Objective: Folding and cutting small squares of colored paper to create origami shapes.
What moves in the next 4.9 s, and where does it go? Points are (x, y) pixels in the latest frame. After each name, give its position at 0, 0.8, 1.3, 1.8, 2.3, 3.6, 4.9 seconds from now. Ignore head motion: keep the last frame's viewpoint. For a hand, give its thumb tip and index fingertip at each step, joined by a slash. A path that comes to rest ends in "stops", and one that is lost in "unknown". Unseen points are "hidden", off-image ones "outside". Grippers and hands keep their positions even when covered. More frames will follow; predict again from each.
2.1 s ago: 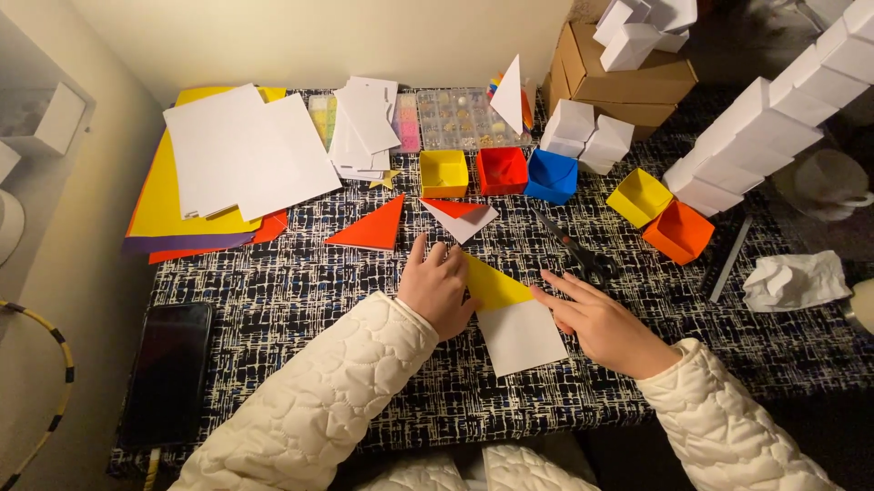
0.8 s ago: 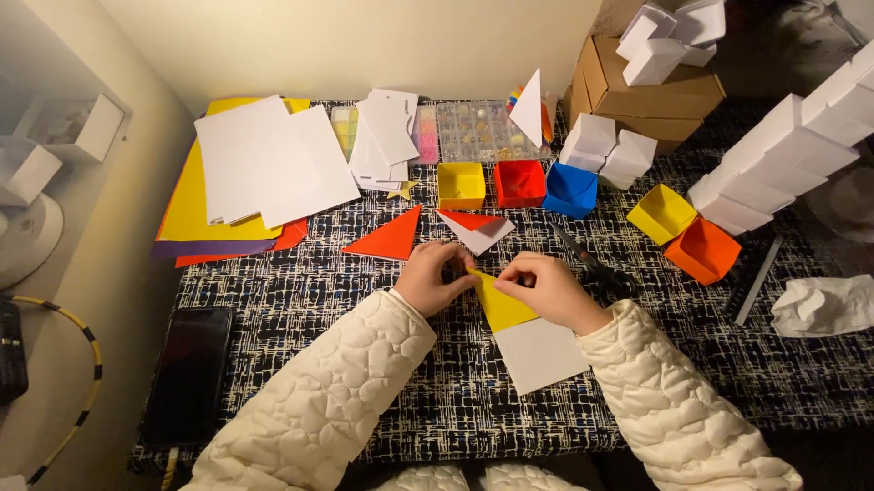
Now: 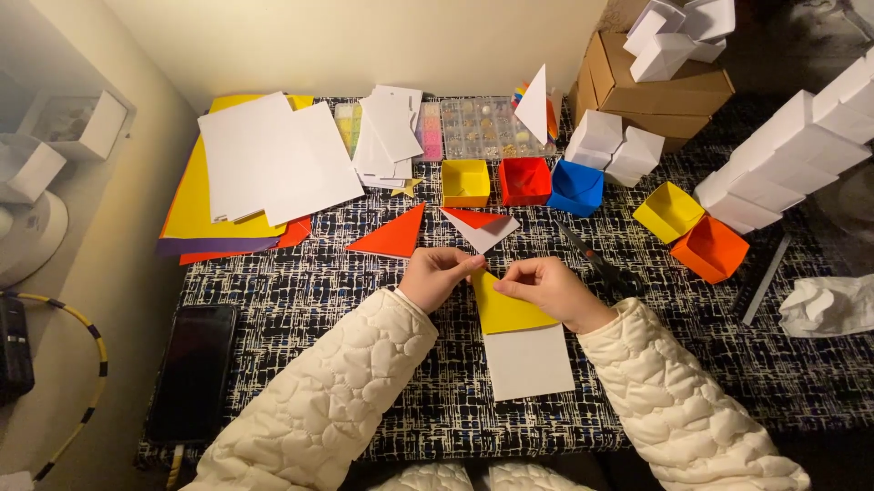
yellow and white origami paper: (519, 331) (515, 311) (510, 300) (510, 291) (523, 291) (504, 296) (497, 299)
left hand: (488, 255)/(486, 265) (489, 261)/(482, 263) (478, 251)/(469, 258) (472, 245)/(463, 254) (483, 265)/(464, 226) (488, 304)/(485, 285) (491, 301)/(495, 277)
right hand: (495, 288)/(501, 293) (505, 277)/(508, 288) (507, 269)/(503, 278) (518, 260)/(506, 271) (528, 263)/(524, 267) (511, 291)/(504, 273) (510, 309)/(510, 310)

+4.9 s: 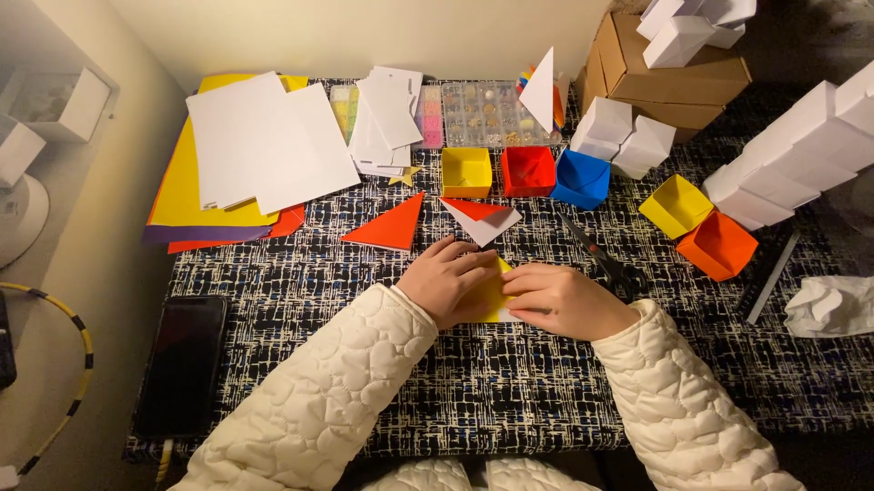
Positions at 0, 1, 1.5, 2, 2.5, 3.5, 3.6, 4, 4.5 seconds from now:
yellow and white origami paper: (496, 297) (504, 299) (508, 300) (511, 298) (491, 298) (487, 303) (485, 300) (481, 292) (477, 280)
left hand: (489, 298)/(494, 273) (481, 300)/(497, 279) (477, 298)/(500, 279) (488, 301)/(497, 276) (492, 272)/(488, 251) (485, 258)/(483, 264) (478, 254)/(476, 260) (475, 244)/(473, 251) (466, 235)/(465, 240)
right hand: (509, 309)/(508, 309) (523, 278)/(513, 282) (576, 341)/(562, 343) (531, 284)/(530, 269) (513, 285)/(513, 273) (504, 282)/(506, 287) (509, 280)/(512, 283) (513, 269)/(517, 273) (523, 261)/(524, 272)

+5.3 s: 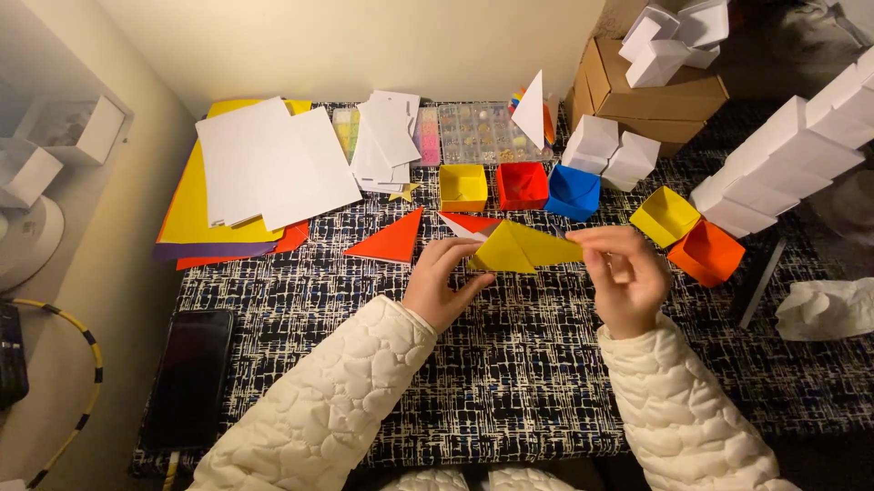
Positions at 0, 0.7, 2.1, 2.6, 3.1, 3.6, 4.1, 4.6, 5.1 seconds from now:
yellow and white origami paper: (519, 248) (506, 340) (524, 278) (522, 279) (518, 281) stops
left hand: (492, 276)/(483, 247) (491, 316)/(494, 304) (482, 292)/(475, 288) (480, 300)/(471, 295) (477, 303)/(470, 298) (478, 305)/(467, 304) (478, 307)/(470, 294) (481, 303)/(482, 298) (487, 298)/(487, 296)
right hand: (584, 250)/(582, 247) (513, 393)/(520, 394) (543, 275)/(540, 266) (541, 274)/(541, 261) (537, 274)/(537, 262) (534, 269)/(537, 257) (522, 266)/(523, 255) (522, 264)/(527, 243) (522, 265)/(527, 239)

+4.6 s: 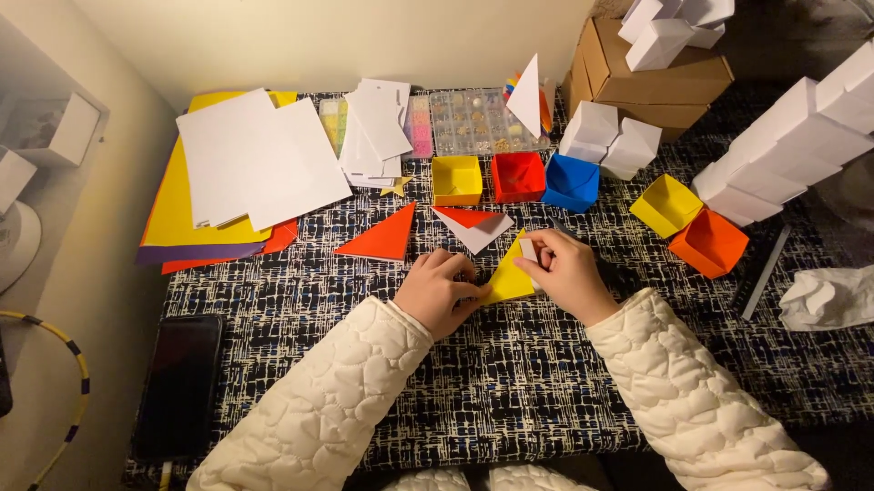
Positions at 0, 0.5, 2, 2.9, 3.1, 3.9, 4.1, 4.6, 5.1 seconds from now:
yellow and white origami paper: (512, 273) (512, 275) (513, 275) (513, 268) (516, 272) (512, 273) (514, 275) (513, 266) (506, 291)
left hand: (479, 301)/(480, 297) (485, 297)/(485, 295) (491, 298)/(492, 294) (489, 303)/(492, 295) (488, 302)/(493, 295) (488, 303)/(494, 295) (488, 301)/(494, 295) (491, 298)/(497, 287) (496, 292)/(493, 291)
right hand: (520, 260)/(525, 238) (521, 261)/(525, 235) (517, 260)/(518, 236) (506, 320)/(498, 310) (507, 316)/(500, 310) (505, 318)/(495, 306) (538, 309)/(525, 298) (507, 304)/(507, 290) (520, 294)/(515, 294)

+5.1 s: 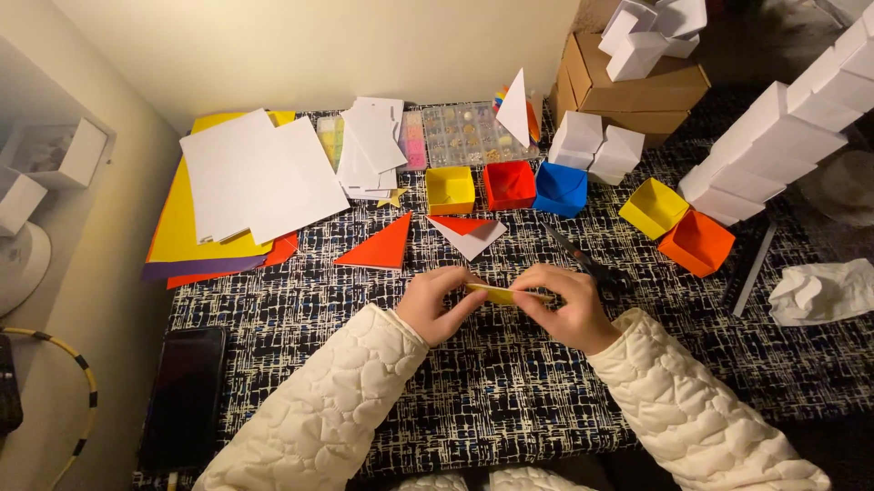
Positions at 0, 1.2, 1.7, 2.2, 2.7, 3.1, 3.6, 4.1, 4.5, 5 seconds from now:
yellow and white origami paper: (497, 293) (502, 352) (500, 337) (494, 325) (468, 282) (485, 307) (493, 275) (488, 292) (490, 297) (501, 264)
left hand: (488, 294)/(485, 293) (490, 294)/(490, 307) (479, 276)/(481, 290) (476, 270)/(476, 280) (430, 236)/(436, 253) (462, 254)/(461, 269) (462, 259)/(453, 252) (485, 300)/(489, 296) (483, 305)/(497, 295) (478, 282)/(474, 248)
right hand: (510, 295)/(506, 295) (493, 312)/(499, 315) (495, 307)/(502, 310) (498, 301)/(510, 312) (516, 280)/(523, 300) (510, 293)/(509, 304) (525, 273)/(526, 286) (543, 264)/(531, 273) (525, 280)/(514, 265) (538, 267)/(541, 260)

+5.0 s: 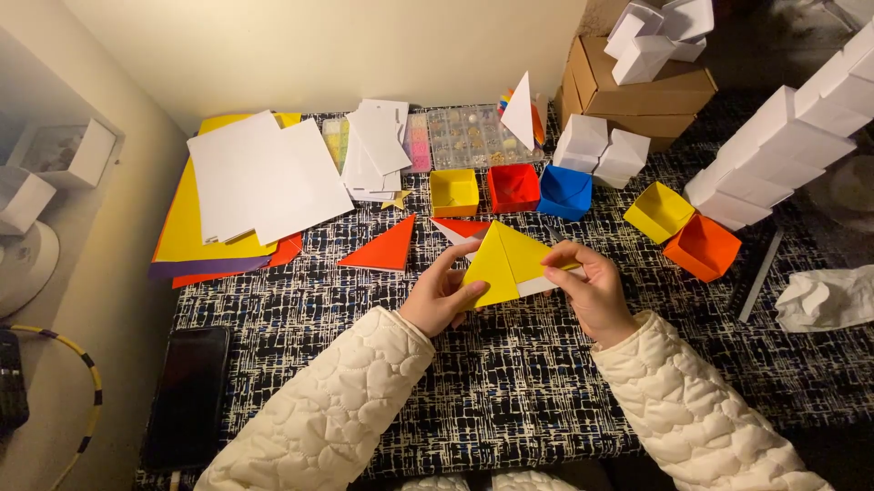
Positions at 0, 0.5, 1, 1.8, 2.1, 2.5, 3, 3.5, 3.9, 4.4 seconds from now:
yellow and white origami paper: (505, 266) (498, 263) (490, 259) (487, 257) (483, 254) stops
black-handled scissors: (567, 241) (567, 241) (593, 279) (527, 358) (509, 319) (502, 302) stops
left hand: (482, 284)/(479, 250) (478, 277)/(477, 240) (471, 276)/(470, 238) (469, 277)/(467, 235) (466, 271)/(468, 244) (465, 267)/(477, 257) (474, 273)/(479, 259) (475, 278)/(479, 261) (474, 278)/(478, 262) (479, 276)/(480, 254)
right hand: (543, 270)/(546, 262) (571, 240)/(566, 234) (622, 301)/(625, 290) (544, 372)/(534, 399) (521, 338)/(513, 357) (516, 328)/(507, 343) (518, 323)/(506, 340) (517, 323)/(505, 338) (518, 317)/(504, 338) (508, 332)/(507, 342)

